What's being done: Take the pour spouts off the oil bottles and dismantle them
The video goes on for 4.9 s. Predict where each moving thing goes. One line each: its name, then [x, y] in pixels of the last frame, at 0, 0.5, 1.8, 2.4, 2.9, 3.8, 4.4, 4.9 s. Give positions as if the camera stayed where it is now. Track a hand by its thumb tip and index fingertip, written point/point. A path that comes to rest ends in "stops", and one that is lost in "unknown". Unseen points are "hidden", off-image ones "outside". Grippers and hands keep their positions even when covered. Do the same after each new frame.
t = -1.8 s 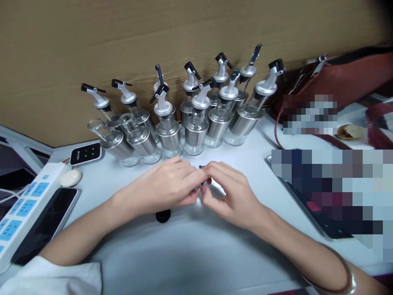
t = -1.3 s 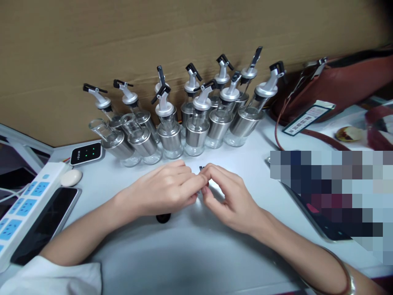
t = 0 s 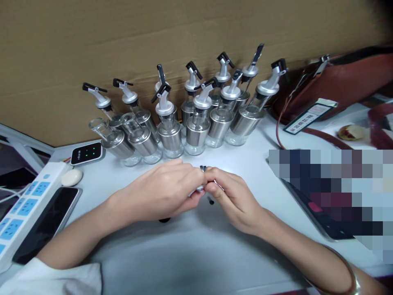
silver spout body: [200, 188] hidden [198, 191] [196, 187] [194, 185] hidden hidden [164, 194]
left hand: [205, 187]/[199, 191] [200, 185]/[196, 188] [206, 192]/[199, 193] [203, 187]/[195, 195] [205, 183]/[196, 184] [195, 185]/[188, 186] [197, 186]/[193, 183] [171, 190]/[180, 186]
right hand: [206, 183]/[203, 195] [204, 175]/[206, 193] [196, 193]/[204, 191] [197, 189]/[205, 187] [197, 182]/[203, 184] [210, 197]/[217, 204] [209, 204]/[216, 206] [211, 207]/[216, 206]

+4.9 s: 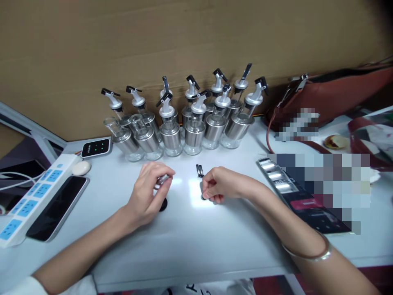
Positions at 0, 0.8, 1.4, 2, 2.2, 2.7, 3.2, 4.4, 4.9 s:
silver spout body: [162, 179] [139, 174] [162, 184] [169, 191] [169, 190] [169, 189] [170, 189] [169, 193] [169, 195]
left hand: [168, 177]/[175, 173] [147, 177]/[153, 175] [160, 186]/[161, 187] [165, 189]/[157, 195] [165, 189]/[158, 193] [165, 188]/[156, 194] [165, 190]/[159, 193] [172, 201]/[176, 183] [174, 204]/[177, 185]
right hand: [203, 199]/[207, 198] [199, 195]/[205, 198] [202, 165]/[223, 192] [232, 181]/[230, 216] [236, 183]/[231, 219] [184, 184]/[187, 187] [176, 192]/[183, 205] [179, 198]/[183, 200] [183, 203]/[188, 202]

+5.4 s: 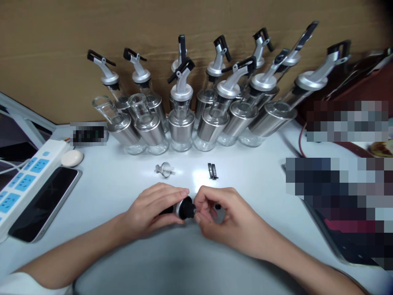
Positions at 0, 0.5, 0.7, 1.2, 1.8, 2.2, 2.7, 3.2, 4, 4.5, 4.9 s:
silver spout body: [178, 208] [178, 207] [178, 208] [177, 206] [176, 207] [179, 200] [180, 205] [181, 203] [178, 214] [179, 221] [181, 225]
black ribbed rubber stopper: [187, 208] [187, 207] [188, 207] [187, 206] [187, 205] [190, 203] [191, 204] [192, 204] [187, 215] [191, 221] [193, 225]
left hand: [183, 220]/[190, 194] [183, 220]/[190, 196] [184, 219]/[190, 195] [182, 220]/[189, 194] [179, 212]/[184, 199] [177, 211]/[187, 205] [187, 223]/[187, 193] [182, 211]/[175, 208] [180, 224]/[171, 222] [179, 233]/[169, 227] [185, 234]/[177, 225]
right hand: [198, 218]/[204, 219] [200, 218]/[207, 219] [200, 219]/[206, 220] [202, 212]/[201, 217] [191, 200]/[190, 208] [181, 211]/[187, 201] [191, 213]/[189, 203] [196, 210]/[187, 209] [193, 218]/[197, 233] [195, 229]/[203, 230] [188, 218]/[197, 218]

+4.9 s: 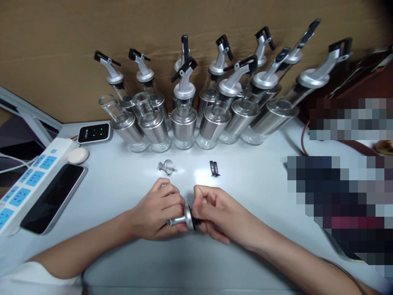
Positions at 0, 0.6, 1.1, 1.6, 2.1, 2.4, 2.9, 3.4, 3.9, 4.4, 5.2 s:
silver spout body: [184, 219] [179, 202] [178, 205] [179, 209] [183, 216] [184, 220] [173, 202] [181, 204] [184, 211] [179, 218] [163, 158]
black ribbed rubber stopper: [195, 220] [191, 205] [192, 205] [193, 206] [194, 212] [195, 218] [187, 199] [194, 203] [196, 208] [191, 217] [191, 201]
left hand: [187, 227]/[180, 220] [177, 204]/[171, 213] [179, 212]/[173, 216] [181, 218]/[178, 213] [186, 223]/[179, 215] [186, 226]/[177, 216] [173, 207]/[167, 210] [180, 210]/[175, 210] [186, 215]/[180, 205] [172, 223]/[176, 207] [161, 162]/[164, 155]
right hand: [190, 213]/[199, 213] [192, 208]/[188, 205] [193, 206]/[187, 206] [197, 209]/[189, 210] [194, 208]/[194, 221] [191, 206]/[206, 225] [182, 219]/[187, 200] [195, 204]/[195, 204] [195, 198]/[213, 218] [196, 213]/[210, 227] [194, 207]/[185, 201]

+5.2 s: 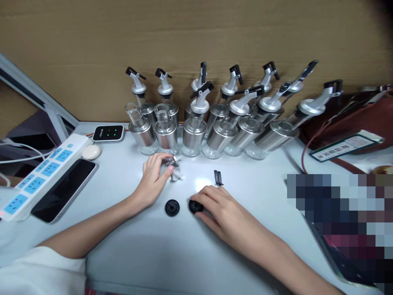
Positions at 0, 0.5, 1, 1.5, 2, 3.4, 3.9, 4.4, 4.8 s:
black ribbed rubber stopper: [195, 206] [182, 209] stops
glass oil bottle with steel sleeve: [194, 135] [194, 135] [194, 135] [194, 135] [194, 135] [220, 211] [220, 224] [214, 220] [213, 206]
silver pour spout with black lever: [201, 101] [201, 101] [201, 101] [201, 101] [201, 101] [202, 141] [203, 149] [202, 135] [183, 115]
left hand: [171, 166]/[173, 159] [174, 175]/[174, 161] [176, 186]/[180, 175] [168, 172]/[172, 165] [206, 112]/[188, 68] [240, 151]/[217, 150] [244, 159]/[223, 161] [229, 132]/[219, 157] [218, 100]/[207, 126]
right hand: [198, 212]/[190, 205] [197, 218]/[184, 214] [197, 209]/[192, 216] [199, 208]/[195, 214] [210, 201]/[204, 204] [243, 241]/[201, 200] [244, 274]/[195, 221] [206, 255]/[196, 205] [199, 231]/[202, 192]

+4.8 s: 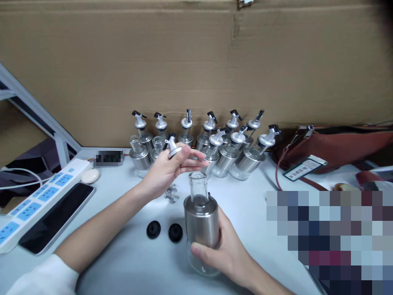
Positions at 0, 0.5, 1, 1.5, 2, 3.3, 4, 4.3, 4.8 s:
glass oil bottle with steel sleeve: [201, 224] [208, 198] [187, 160] stops
silver pour spout with black lever: [174, 149] [178, 158] [157, 143] [168, 144] [179, 147] [187, 224] [187, 230] [188, 231] [185, 234]
left hand: [194, 144]/[191, 156] [211, 181]/[190, 162] [187, 148]/[168, 143] [187, 148]/[176, 146] [193, 154]/[186, 147] [187, 230]/[188, 220] [193, 249]/[188, 228] [192, 250]/[186, 232] [190, 247]/[185, 233]
right hand: [189, 246]/[192, 211] [207, 211]/[220, 178] [226, 201]/[228, 178] [215, 202]/[214, 183] [208, 189]/[205, 177] [189, 229]/[191, 209] [192, 220]/[188, 211] [192, 221]/[190, 215] [186, 235]/[191, 217]

